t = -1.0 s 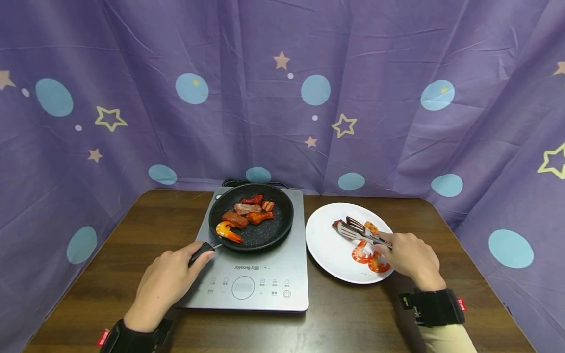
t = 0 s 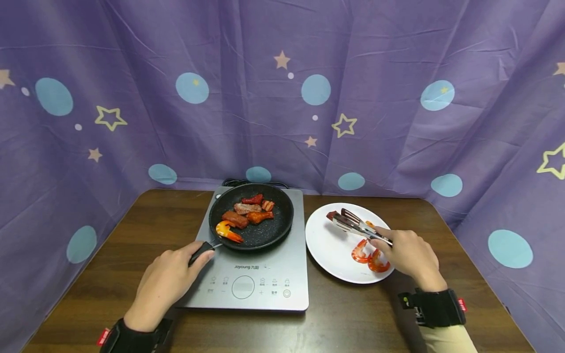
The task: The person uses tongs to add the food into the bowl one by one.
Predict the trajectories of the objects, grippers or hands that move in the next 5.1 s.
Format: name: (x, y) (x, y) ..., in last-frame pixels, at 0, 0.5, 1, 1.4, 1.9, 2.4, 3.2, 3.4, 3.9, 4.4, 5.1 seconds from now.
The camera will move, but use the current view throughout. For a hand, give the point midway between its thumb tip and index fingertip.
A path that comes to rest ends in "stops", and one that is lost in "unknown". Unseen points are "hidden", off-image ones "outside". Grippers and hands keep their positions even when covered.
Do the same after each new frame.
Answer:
metal tongs with black grips: (364, 229) (354, 225) (338, 222) (308, 220) (286, 224) (280, 226) (274, 226) (272, 226) (269, 226) (272, 222) (280, 218)
reddish-brown meat slice: (337, 218) (324, 212) (305, 209) (276, 213) (258, 227) (253, 231) (248, 232) stops
right hand: (365, 235) (354, 230) (339, 227) (311, 229) (287, 225) (281, 226) (274, 228) (272, 227) (271, 225) (278, 222) (285, 219)

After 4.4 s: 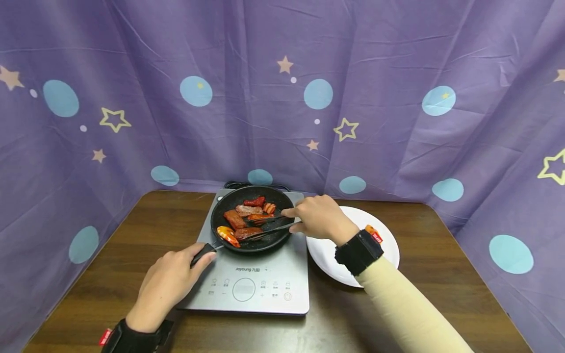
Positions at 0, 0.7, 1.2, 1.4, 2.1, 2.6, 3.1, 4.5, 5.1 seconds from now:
metal tongs with black grips: (274, 225) (281, 221) (342, 208) (363, 211) (394, 235) (395, 243) (390, 241) (387, 236) (347, 221)
golden-orange chicken wing: (371, 230) (371, 230) (371, 230) (371, 230) (371, 230) (372, 234) (368, 233) (364, 225) (313, 212)
right hand: (279, 224) (287, 222) (341, 211) (362, 215) (397, 240) (398, 251) (395, 249) (395, 246) (352, 229)

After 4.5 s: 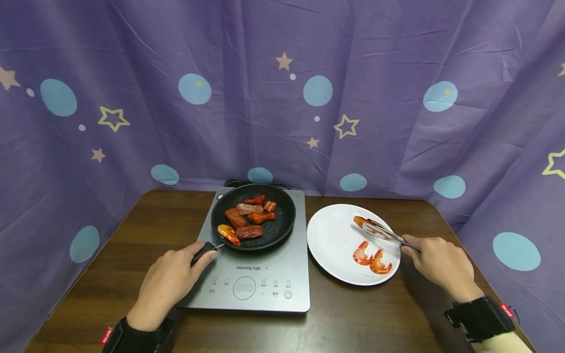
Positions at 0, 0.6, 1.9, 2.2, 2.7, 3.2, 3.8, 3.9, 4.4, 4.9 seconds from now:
metal tongs with black grips: (388, 234) (348, 219) (276, 229) (279, 230) (283, 229) (321, 217) (382, 227) (387, 230) (398, 240) (389, 244)
golden-orange chicken wing: (365, 224) (313, 211) (255, 239) stops
right hand: (396, 244) (353, 227) (286, 228) (286, 228) (289, 227) (324, 219) (383, 228) (389, 231) (399, 241) (390, 244)

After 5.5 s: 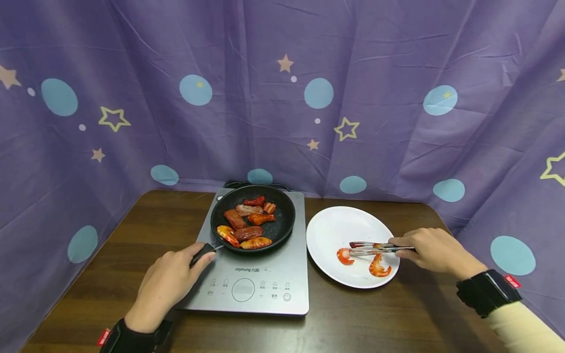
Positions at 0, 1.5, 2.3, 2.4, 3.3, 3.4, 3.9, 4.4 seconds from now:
metal tongs with black grips: (383, 248) (381, 236) (321, 208) (315, 209) (298, 211) (297, 211) (294, 211) (290, 209)
red and white shrimp: (346, 256) (343, 238) (283, 215) (278, 217) (269, 225) stops
right hand: (387, 248) (387, 240) (327, 211) (322, 211) (304, 212) (302, 212) (301, 212) (302, 207)

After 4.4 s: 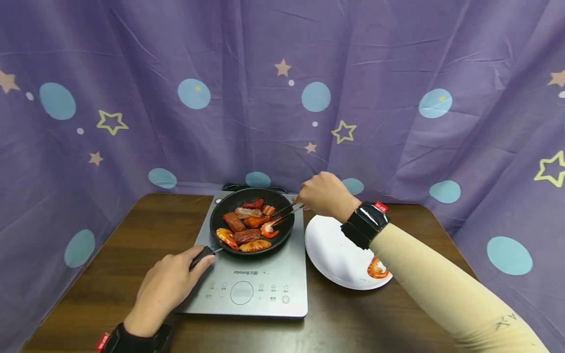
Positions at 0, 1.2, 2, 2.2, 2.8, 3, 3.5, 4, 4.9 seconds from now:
metal tongs with black grips: (289, 211) (301, 200) (398, 235) (406, 239) (405, 252) (399, 254) (391, 255) (386, 253) (383, 253)
orange and white shrimp: (376, 270) (376, 270) (376, 270) (376, 270) (370, 269) (364, 269) (355, 269) (350, 260) (346, 258)
right hand: (300, 209) (311, 199) (401, 235) (410, 240) (406, 253) (400, 255) (393, 255) (390, 254) (388, 255)

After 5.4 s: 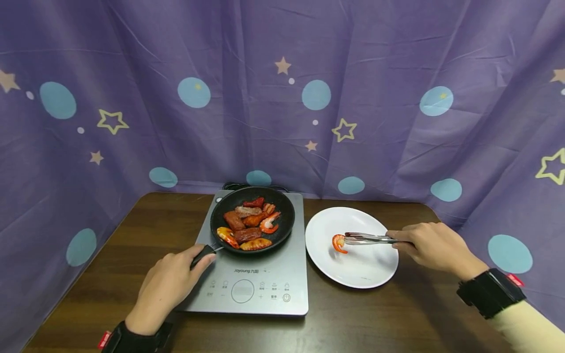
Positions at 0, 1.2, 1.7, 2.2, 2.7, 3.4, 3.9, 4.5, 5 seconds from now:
metal tongs with black grips: (380, 239) (301, 208) (293, 210) (292, 212) (293, 209) (355, 207) (369, 217) (369, 239) (365, 243)
orange and white shrimp: (340, 242) (275, 226) (272, 232) stops
right hand: (383, 241) (310, 207) (304, 207) (298, 209) (304, 205) (357, 210) (371, 221) (371, 244) (368, 250)

